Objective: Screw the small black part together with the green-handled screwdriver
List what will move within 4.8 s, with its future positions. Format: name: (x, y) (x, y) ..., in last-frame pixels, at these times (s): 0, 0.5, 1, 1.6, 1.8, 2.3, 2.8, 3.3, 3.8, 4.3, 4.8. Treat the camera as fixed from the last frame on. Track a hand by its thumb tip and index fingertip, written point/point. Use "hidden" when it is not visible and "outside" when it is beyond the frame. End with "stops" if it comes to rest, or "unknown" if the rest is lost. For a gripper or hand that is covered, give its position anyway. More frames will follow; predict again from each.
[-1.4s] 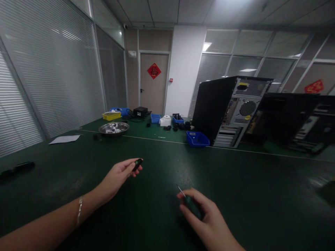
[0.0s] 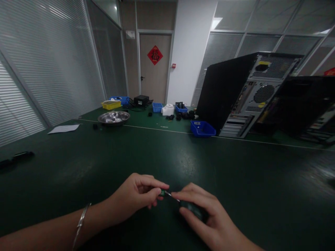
small black plastic housing: (164, 192) (165, 194) (159, 182) (160, 178) (166, 189) (165, 187) (164, 191) (164, 194) (165, 196) (165, 197) (164, 193)
left hand: (163, 193)/(171, 190) (164, 193)/(172, 191) (161, 189)/(162, 181) (162, 184)/(168, 173) (166, 196)/(172, 181) (164, 194)/(170, 185) (164, 194)/(168, 188) (165, 199)/(168, 190) (164, 201)/(168, 194) (165, 202)/(168, 195) (165, 201)/(167, 190)
right hand: (183, 209)/(170, 195) (182, 209)/(169, 196) (183, 201)/(173, 190) (184, 206)/(174, 194) (184, 210)/(171, 197) (184, 210)/(171, 198) (185, 214)/(172, 202) (183, 214)/(171, 202) (181, 217)/(170, 203) (183, 220)/(171, 204) (185, 218)/(171, 201)

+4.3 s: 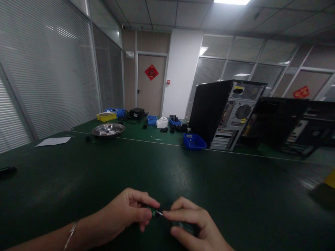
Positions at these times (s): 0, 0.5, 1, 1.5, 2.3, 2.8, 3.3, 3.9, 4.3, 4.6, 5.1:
green-handled screwdriver: (178, 224) (178, 222) (178, 218) (180, 212) (182, 223) (182, 222) (180, 249) (184, 231) (180, 236) (179, 238) (179, 239)
small black plastic housing: (155, 211) (154, 207) (155, 205) (149, 232) (152, 231) (156, 233) (156, 215) (159, 224) (159, 227) stops
small green circuit board: (153, 213) (153, 209) (153, 205) (155, 246) (158, 230) (171, 250) (169, 239) (167, 227) (163, 230) stops
left hand: (155, 216)/(159, 208) (155, 214)/(158, 204) (154, 205)/(157, 202) outside/(160, 247) outside/(165, 232) outside/(164, 229) (153, 239)/(161, 208) outside/(161, 214) outside/(164, 227) outside/(163, 234) outside/(162, 228)
right hand: (172, 233)/(161, 217) (173, 230)/(161, 214) (175, 227)/(163, 210) (176, 215)/(166, 205) (173, 228)/(168, 225) (175, 230)/(172, 225) outside/(168, 245) (166, 239)/(170, 225) (161, 246)/(166, 232) (162, 242)/(163, 230) (163, 246)/(164, 233)

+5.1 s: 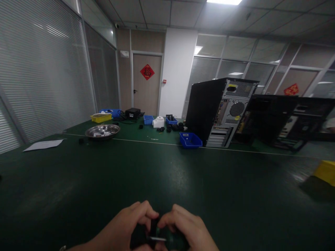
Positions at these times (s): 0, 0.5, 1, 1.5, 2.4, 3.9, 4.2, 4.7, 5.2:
green-handled screwdriver: (174, 241) (172, 245) (170, 248) (177, 242) (177, 213) (174, 221) (173, 224) (172, 227) (172, 230)
small black plastic housing: (154, 229) (154, 230) (157, 220) (107, 153) (145, 194) (148, 206) (148, 209) stops
small green circuit board: (158, 232) hidden hidden hidden (143, 196) (147, 208) (147, 210) (147, 213) (147, 213)
left hand: outside/(157, 230) outside/(159, 226) (163, 241)/(167, 224) (110, 155)/(111, 150) (149, 200)/(154, 188) (150, 209)/(158, 204) (149, 214)/(158, 207) (148, 213)/(155, 207) (149, 214)/(156, 205)
right hand: (158, 249)/(158, 235) outside/(158, 233) (165, 242)/(155, 231) outside/(157, 224) (171, 217)/(165, 198) (169, 223)/(157, 210) (167, 226)/(155, 213) (167, 229)/(154, 216) (166, 233)/(152, 220)

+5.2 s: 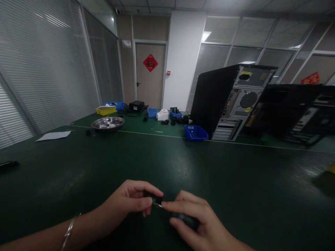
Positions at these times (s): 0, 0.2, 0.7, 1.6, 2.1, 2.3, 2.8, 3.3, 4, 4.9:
green-handled screwdriver: (179, 218) (182, 210) (182, 209) (181, 210) (180, 211) (180, 213) (184, 205) (183, 213) (188, 225) (182, 236)
small black plastic housing: (157, 199) (154, 189) (153, 188) (158, 196) (158, 196) (158, 197) (150, 239) (149, 237) (159, 213) (160, 223)
small green circuit board: (154, 201) (153, 189) (154, 192) (157, 197) (156, 197) (156, 198) (156, 240) outside (169, 220) (165, 225)
left hand: (156, 202)/(162, 194) (154, 192)/(154, 187) (155, 195)/(157, 185) (156, 199)/(168, 191) (157, 196)/(166, 192) (157, 196)/(165, 193) (162, 234)/(161, 245) outside/(157, 234) (161, 241)/(163, 204) outside/(162, 221)
right hand: (173, 220)/(159, 208) (176, 212)/(164, 198) (176, 210)/(164, 195) (174, 212)/(163, 197) (174, 213)/(161, 199) (174, 215)/(161, 200) (177, 204)/(166, 192) (173, 230)/(164, 207) (170, 234)/(169, 219) (165, 242)/(166, 229)

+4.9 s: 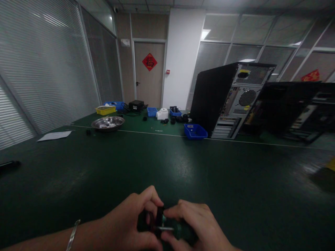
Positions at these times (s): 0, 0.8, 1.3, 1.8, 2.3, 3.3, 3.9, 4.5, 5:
green-handled screwdriver: (181, 230) (179, 229) (185, 215) (188, 210) (188, 211) (179, 203) (179, 204) (179, 207) (179, 210)
small black plastic housing: (160, 218) (160, 217) (162, 207) (129, 157) (114, 149) (157, 186) (153, 189) stops
small green circuit board: (164, 220) (164, 220) (161, 208) hidden hidden (155, 187) (153, 190) stops
left hand: outside/(162, 216) outside/(162, 215) (165, 234)/(161, 201) (129, 153)/(134, 149) (113, 149)/(118, 144) (154, 187)/(162, 181) (158, 198)/(162, 187) (157, 193)/(162, 188) (157, 196)/(162, 190)
right hand: (164, 235)/(166, 224) (163, 238)/(163, 221) (170, 223)/(164, 187) (174, 212)/(167, 196) (175, 213)/(166, 204) (175, 205)/(164, 189) (174, 206)/(161, 190) (173, 210)/(161, 192) (173, 212)/(161, 195)

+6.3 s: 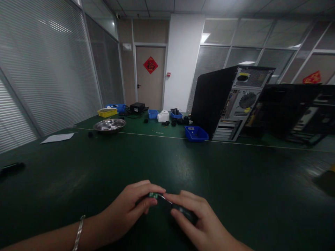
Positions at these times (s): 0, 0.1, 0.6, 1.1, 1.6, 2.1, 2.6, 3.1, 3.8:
green-handled screwdriver: (180, 210) (180, 210) (180, 211) (184, 202) (183, 206) (179, 222) (176, 226) (186, 208) (182, 214)
small black plastic housing: (154, 196) (154, 196) (152, 195) (155, 209) (155, 235) (153, 236) (156, 227) (162, 215) (161, 218)
small green circuit board: (153, 195) (153, 195) (153, 196) (154, 202) (162, 236) (162, 236) (166, 233) (177, 208) (166, 219)
left hand: (156, 199)/(167, 194) (157, 198)/(167, 194) (159, 197)/(166, 197) (159, 204)/(158, 205) outside/(155, 230) outside/(155, 226) (151, 248)/(162, 222) (159, 231)/(167, 208) (161, 236)/(169, 213)
right hand: (175, 213)/(162, 198) (174, 214)/(162, 200) (173, 215)/(162, 205) (177, 203)/(168, 193) (176, 208)/(167, 198) (169, 247)/(160, 222) (171, 245)/(166, 228) (179, 209)/(178, 214) (172, 223)/(169, 220)

